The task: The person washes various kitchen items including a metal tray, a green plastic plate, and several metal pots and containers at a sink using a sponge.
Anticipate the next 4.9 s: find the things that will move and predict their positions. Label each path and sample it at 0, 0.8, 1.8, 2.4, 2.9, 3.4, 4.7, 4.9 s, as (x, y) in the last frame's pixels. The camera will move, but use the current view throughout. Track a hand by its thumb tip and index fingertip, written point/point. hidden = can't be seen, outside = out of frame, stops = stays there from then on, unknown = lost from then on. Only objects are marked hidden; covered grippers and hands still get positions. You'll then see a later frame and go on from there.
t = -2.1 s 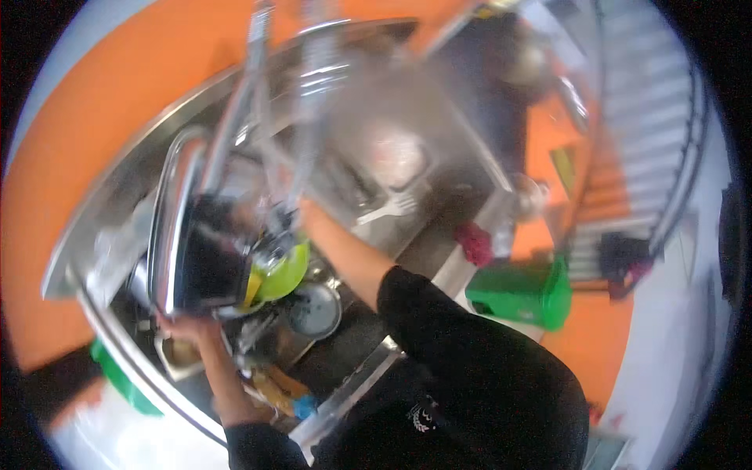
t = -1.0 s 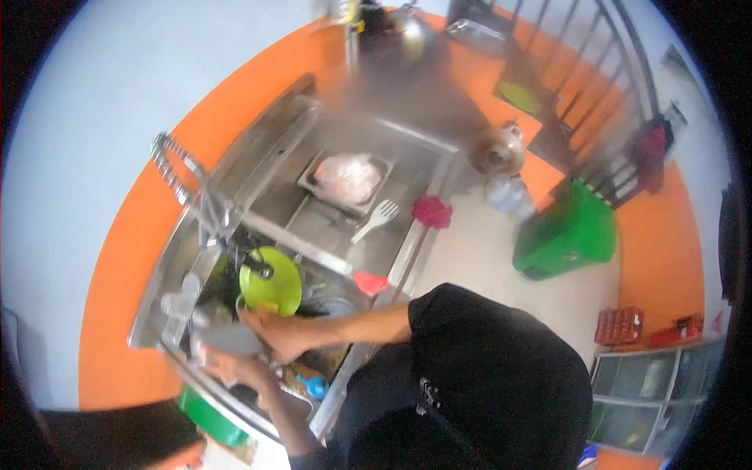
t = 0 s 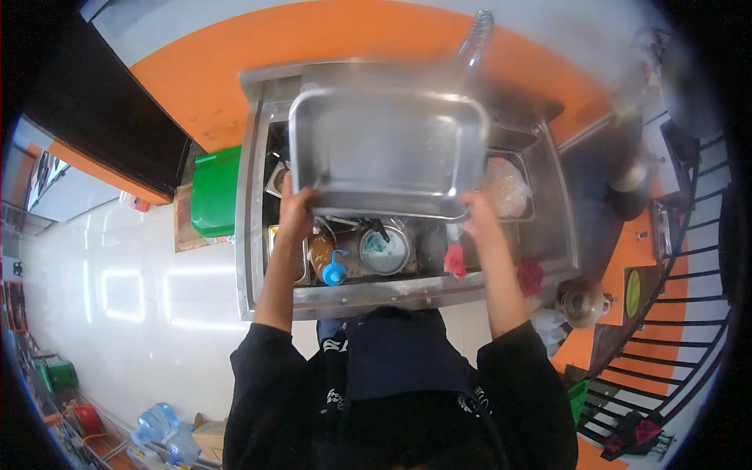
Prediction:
large rectangular metal tray: (388, 153) (354, 154) (367, 149) (370, 149) (355, 137) (352, 140) (335, 124) (343, 141)
left hand: (316, 192)/(307, 166) (310, 177)/(301, 154) (327, 172)/(326, 153) (329, 172)/(322, 152) (323, 164)/(311, 142) (325, 158)/(312, 145) (304, 161)/(301, 130) (306, 178)/(302, 148)
right hand: (460, 197)/(458, 176) (404, 134)/(413, 127) (416, 118)/(408, 116) (375, 141)/(378, 126) (414, 118)/(406, 115) (380, 121)/(373, 120) (367, 176)/(363, 173) (406, 152)/(382, 159)

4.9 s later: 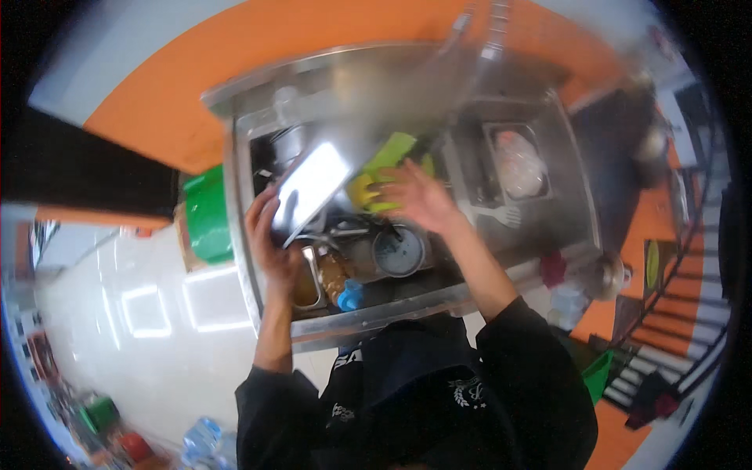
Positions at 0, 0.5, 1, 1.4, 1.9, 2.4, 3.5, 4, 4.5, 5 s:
large rectangular metal tray: (329, 176) (367, 237) (316, 182) hidden (699, 220) (703, 217) (698, 194) (690, 192) (685, 208) (685, 208)
left hand: (296, 227)/(282, 200) (351, 311)/(316, 270) (274, 263)/(286, 232) (541, 268)/(512, 200) (487, 246)/(474, 230) (468, 239)/(451, 225) (469, 244)/(457, 234) (480, 251)/(477, 249) (422, 287)/(414, 280) (351, 291)/(334, 281)
right hand: (406, 167)/(379, 176) (424, 227)/(403, 232) (469, 231)/(445, 229) (672, 262)/(664, 242) (672, 232)/(671, 224) (685, 237)/(684, 230) (680, 216)/(684, 222) (676, 212)/(680, 216) (668, 195)/(671, 190) (529, 223)/(522, 216)

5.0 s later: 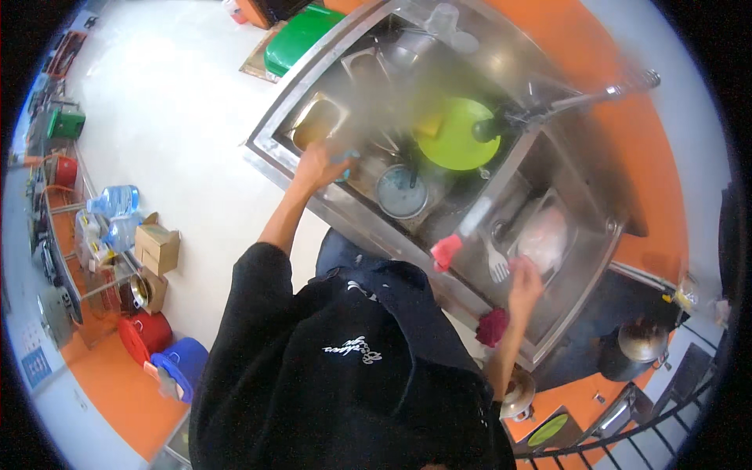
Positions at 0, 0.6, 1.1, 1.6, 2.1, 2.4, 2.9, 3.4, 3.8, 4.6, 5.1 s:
squeeze bottle of orange sauce: (338, 153) (344, 138) (408, 116) (399, 133) (384, 137) (374, 132) (346, 121) (343, 130) (338, 141) (337, 136) (331, 142)
blue nozzle cap: (343, 169) (351, 144) (433, 122) (459, 118) (439, 122) (432, 127) (409, 138) (400, 143) (390, 142) (392, 126) (388, 135)
left hand: (349, 160)/(345, 140) (372, 108)/(365, 112) (405, 84)/(411, 88) (419, 86)/(426, 86) (406, 153)/(403, 107) (392, 149)/(395, 106) (360, 145)/(378, 105) (355, 151)/(373, 114) (342, 151)/(373, 120) (339, 148)/(368, 115) (333, 150)/(368, 127)
right hand: (521, 266)/(521, 257) (396, 185)/(409, 167) (394, 141)/(441, 130) (424, 126)/(464, 124) (417, 127)/(445, 133) (435, 132)/(461, 122) (401, 152)/(412, 120) (390, 156)/(402, 129) (394, 162)/(391, 126) (400, 149)/(400, 104) (394, 158)/(386, 120)

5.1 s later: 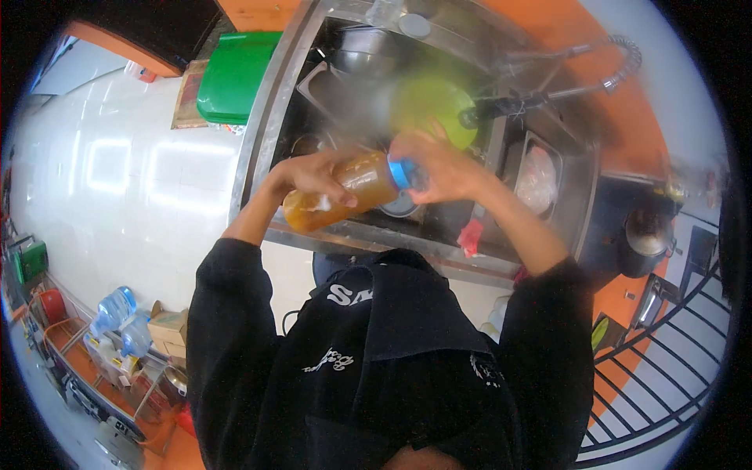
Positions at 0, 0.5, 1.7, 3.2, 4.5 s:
green plastic plate: (435, 113) (435, 113) (430, 118) (441, 157) (441, 163)
squeeze bottle of orange sauce: (338, 193) (337, 196) (351, 127) (449, 76) (456, 87)
blue nozzle cap: (403, 173) (424, 135) hidden hidden hidden
left hand: (353, 207)/(369, 163) (340, 209)/(359, 172) (351, 166)/(335, 125) (449, 98)/(440, 69) (456, 109)/(455, 85)
right hand: (414, 192)/(396, 158) (428, 161)/(426, 125) (426, 127)/(438, 128) (446, 198)/(453, 194) (445, 202)/(451, 200)

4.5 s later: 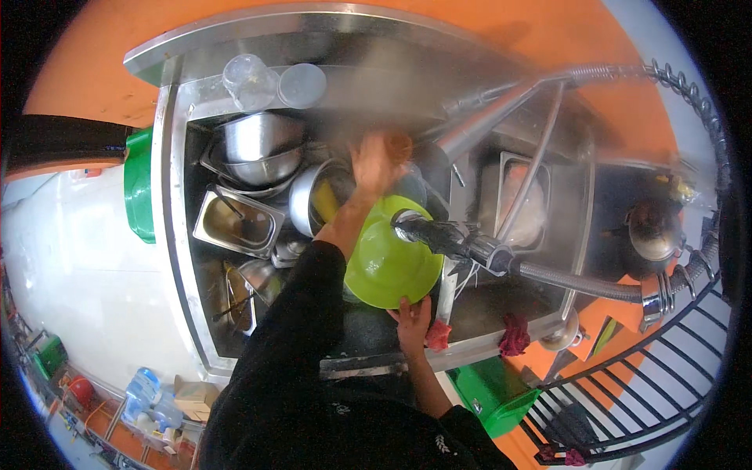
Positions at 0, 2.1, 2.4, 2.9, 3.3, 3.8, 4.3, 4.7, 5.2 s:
green plastic plate: (392, 253) (396, 263) (391, 265) (378, 268) (311, 281) (250, 299) (245, 324) (250, 327) (275, 307)
yellow sponge: (325, 202) (325, 202) (325, 202) hidden hidden hidden hidden (342, 229) (262, 333)
left hand: (401, 164)/(393, 133) (413, 165)/(384, 152) (403, 170)/(386, 161) (361, 234)/(351, 207) (278, 296)/(270, 261) (238, 340)/(225, 322) (229, 361)/(213, 341) (237, 359)/(216, 338) (268, 333)/(249, 301)
right hand: (404, 299)/(412, 290) (419, 313)/(424, 303) (413, 313)/(418, 300) (417, 304)/(418, 292) (377, 285)/(365, 273) (354, 275)/(357, 259) (331, 223)/(336, 211) (337, 223)/(343, 209) (272, 316)/(262, 289)

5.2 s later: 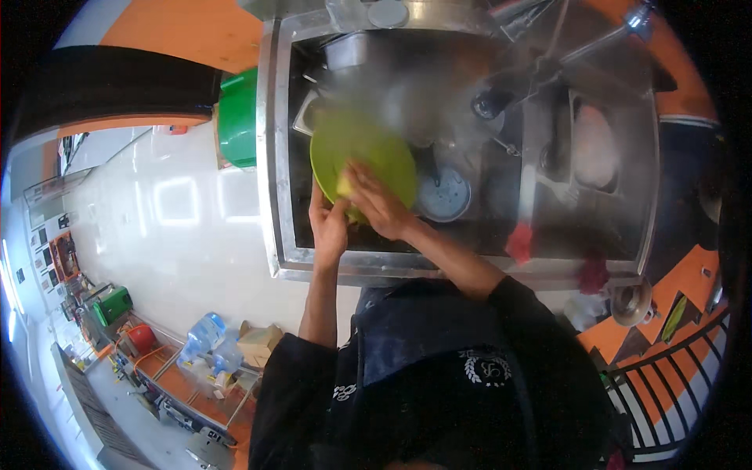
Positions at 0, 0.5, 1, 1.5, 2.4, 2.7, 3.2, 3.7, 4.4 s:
green plastic plate: (362, 167) (378, 192) (379, 181) (386, 183) (364, 172) (366, 181) (395, 171) (385, 180) (350, 159)
yellow sponge: (347, 184) (385, 199) (400, 168) (397, 168) (339, 209) (435, 159) hidden hidden (415, 186)
left hand: (351, 199)/(337, 170) (365, 222)/(352, 188) (363, 223)/(350, 187) (369, 227)/(362, 194) (351, 229)/(340, 201) (349, 223)/(336, 200) (371, 210)/(376, 205) (376, 230)/(372, 200) (318, 180)/(320, 174)
right hand: (357, 191)/(351, 164) (392, 200)/(384, 179) (390, 179)/(387, 165) (383, 167)/(381, 149) (347, 215)/(335, 195) (428, 162)/(417, 158) (430, 113)/(405, 113) (424, 155)/(414, 143) (419, 196)/(414, 183)

